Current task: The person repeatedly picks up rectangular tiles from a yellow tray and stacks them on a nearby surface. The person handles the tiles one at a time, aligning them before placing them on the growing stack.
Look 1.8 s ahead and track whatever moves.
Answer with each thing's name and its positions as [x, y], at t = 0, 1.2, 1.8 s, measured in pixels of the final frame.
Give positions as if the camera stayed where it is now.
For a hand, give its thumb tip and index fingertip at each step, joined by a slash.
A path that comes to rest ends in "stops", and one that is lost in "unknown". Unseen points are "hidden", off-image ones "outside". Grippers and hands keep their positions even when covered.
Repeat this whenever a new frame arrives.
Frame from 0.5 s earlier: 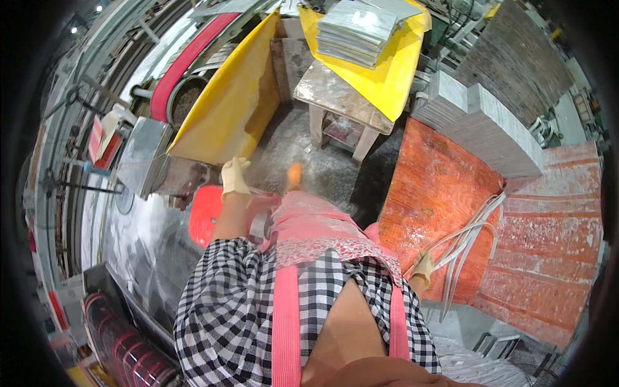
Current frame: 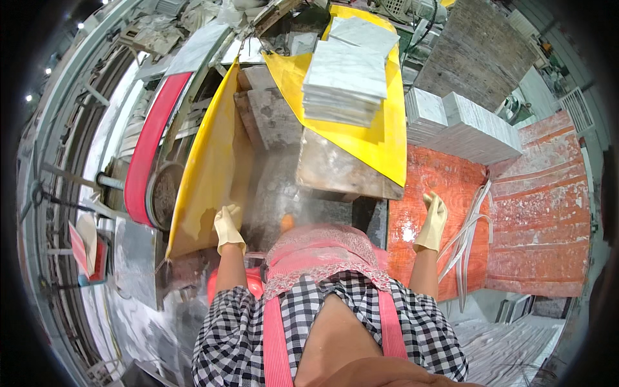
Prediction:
left hand: [224, 206]/[233, 204] [219, 166]/[228, 168] [193, 146]/[201, 147]
right hand: [437, 198]/[432, 194] [378, 163]/[389, 151] [368, 152]/[379, 142]

